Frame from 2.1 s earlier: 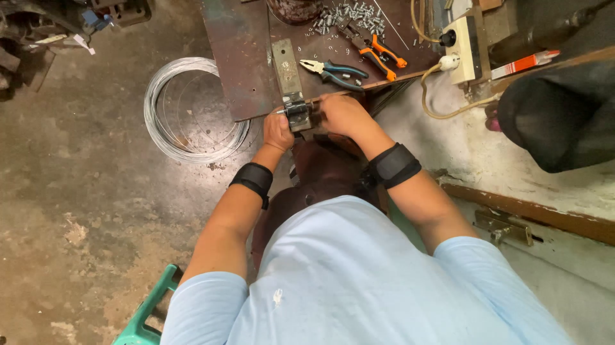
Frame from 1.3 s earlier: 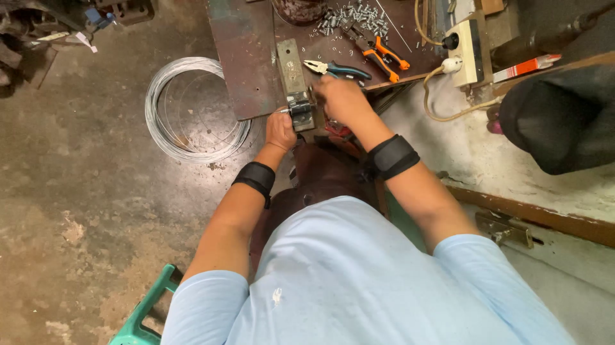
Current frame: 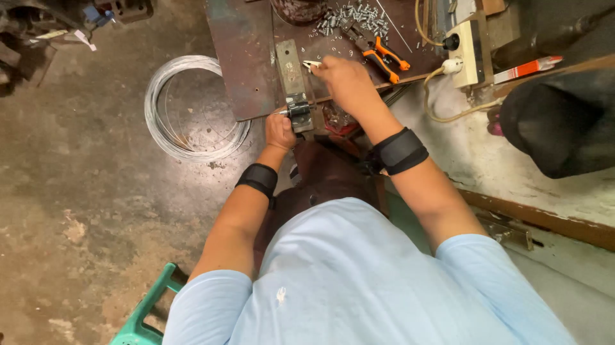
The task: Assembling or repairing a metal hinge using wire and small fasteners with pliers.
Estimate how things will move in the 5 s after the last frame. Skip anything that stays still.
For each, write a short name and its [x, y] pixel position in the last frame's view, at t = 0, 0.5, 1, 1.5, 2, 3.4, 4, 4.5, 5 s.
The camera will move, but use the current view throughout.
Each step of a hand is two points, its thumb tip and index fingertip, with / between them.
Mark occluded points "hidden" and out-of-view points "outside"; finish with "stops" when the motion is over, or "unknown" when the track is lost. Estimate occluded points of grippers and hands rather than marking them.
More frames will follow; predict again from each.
length of thin wire: hidden hidden hidden [256, 129] [258, 132] [259, 137] [281, 149] [276, 141] [269, 132]
metal crank handle of winding jig: [311, 88] [315, 91] [320, 119] [321, 130] [317, 108] [320, 124] [316, 86] [316, 84] [317, 93]
left hand: [289, 118]/[296, 113] [289, 118]/[297, 113] [290, 119]/[299, 111] [289, 117]/[295, 110] [289, 118]/[296, 108] [289, 117]/[293, 110] [287, 104]/[289, 116] [286, 100]/[284, 117] [270, 109]/[257, 115]
right hand: [324, 85]/[315, 74] [322, 91]/[321, 80] [341, 130]/[332, 122] [338, 144]/[336, 134] [325, 116]/[318, 103] [324, 141]/[322, 133] [324, 71]/[319, 65] [321, 70]/[319, 64] [338, 103]/[329, 86]

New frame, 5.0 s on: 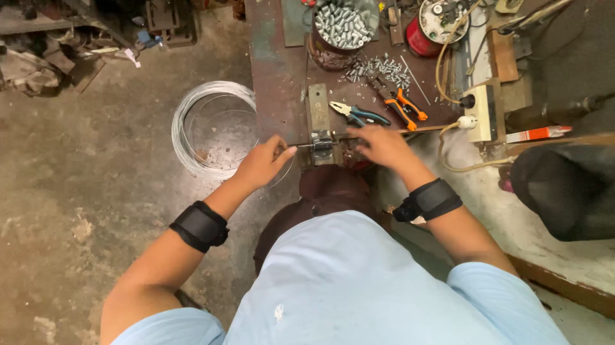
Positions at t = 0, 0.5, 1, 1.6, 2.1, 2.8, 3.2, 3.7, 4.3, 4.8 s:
orange-handled cutting pliers: [399, 104] [396, 97] [397, 91] [399, 95] [396, 97] [397, 99] [402, 91] [407, 81] [401, 89] [400, 89]
length of thin wire: [289, 168] [298, 170] [282, 86] [286, 76] [285, 68] [290, 69] [299, 63] [289, 64] [257, 75] [248, 64]
left hand: [294, 148]/[281, 150] [318, 142]/[316, 131] [340, 117]/[336, 102] [334, 101]/[337, 96] [327, 101]/[339, 99] [329, 104]/[340, 102] [337, 93]/[350, 87] [346, 77]/[342, 73] [311, 89]/[307, 88] [309, 90]/[307, 92]
right hand: [357, 149]/[351, 132] [393, 115]/[409, 99] [392, 102]/[403, 99] [415, 106]/[415, 91] [414, 108]/[410, 93] [411, 116]/[404, 81] [418, 104]/[419, 75] [423, 91]/[426, 85] [392, 104]/[417, 98] [393, 104]/[411, 87]

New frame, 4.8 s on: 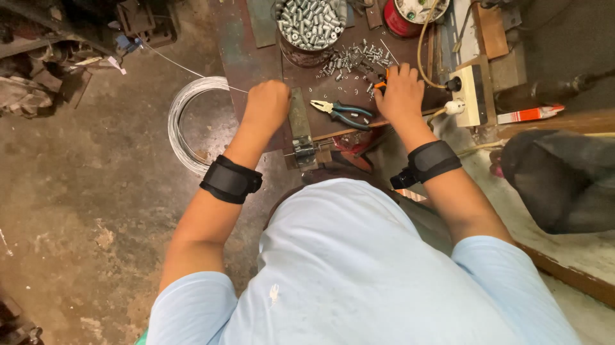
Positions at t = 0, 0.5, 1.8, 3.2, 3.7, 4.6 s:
blue-handled pliers: [340, 112] [340, 112] [340, 112] [335, 93] [329, 103] [325, 109]
orange-handled cutting pliers: [381, 80] [394, 85] stops
length of thin wire: [213, 81] [228, 93] [254, 68] [249, 68] [246, 75] [242, 76]
small silver metal sleeve: hidden hidden [327, 81] [303, 75] [306, 79] [305, 90]
left hand: [283, 96]/[282, 98] [290, 102]/[283, 88] [326, 88]/[319, 78] [304, 81]/[301, 70] [308, 92]/[302, 78] [307, 101]/[301, 88]
right hand: [378, 94]/[395, 73] [332, 83]/[341, 76] [334, 82]/[330, 74] [351, 98]/[336, 91] [345, 117]/[336, 109] [338, 112]/[339, 116]

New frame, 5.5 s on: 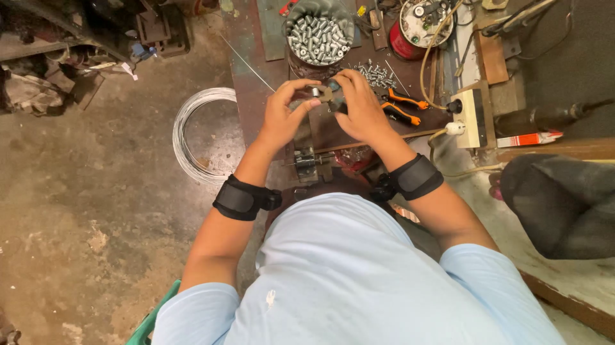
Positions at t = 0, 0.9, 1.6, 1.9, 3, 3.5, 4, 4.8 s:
blue-handled pliers: [333, 96] [340, 86] [347, 107] [344, 119] [338, 110] [346, 114] stops
length of thin wire: [261, 80] [259, 78] [246, 60] [241, 56] [241, 68] [279, 177] [249, 222] [249, 239]
small silver metal sleeve: [315, 92] [320, 82] [302, 73] hidden hidden hidden hidden hidden
left hand: [317, 101]/[316, 81] [325, 94]/[317, 68] [306, 82]/[302, 70] [311, 62]/[309, 49] [287, 103]/[281, 102] [281, 140]/[280, 137] [298, 172]/[296, 178] [298, 173]/[302, 180]
right hand: [337, 114]/[332, 76] [340, 95]/[343, 65] [350, 118]/[341, 91] [349, 127]/[348, 111] [335, 123]/[345, 101] [348, 131]/[344, 113] [336, 167]/[336, 156] [334, 138]/[335, 132]

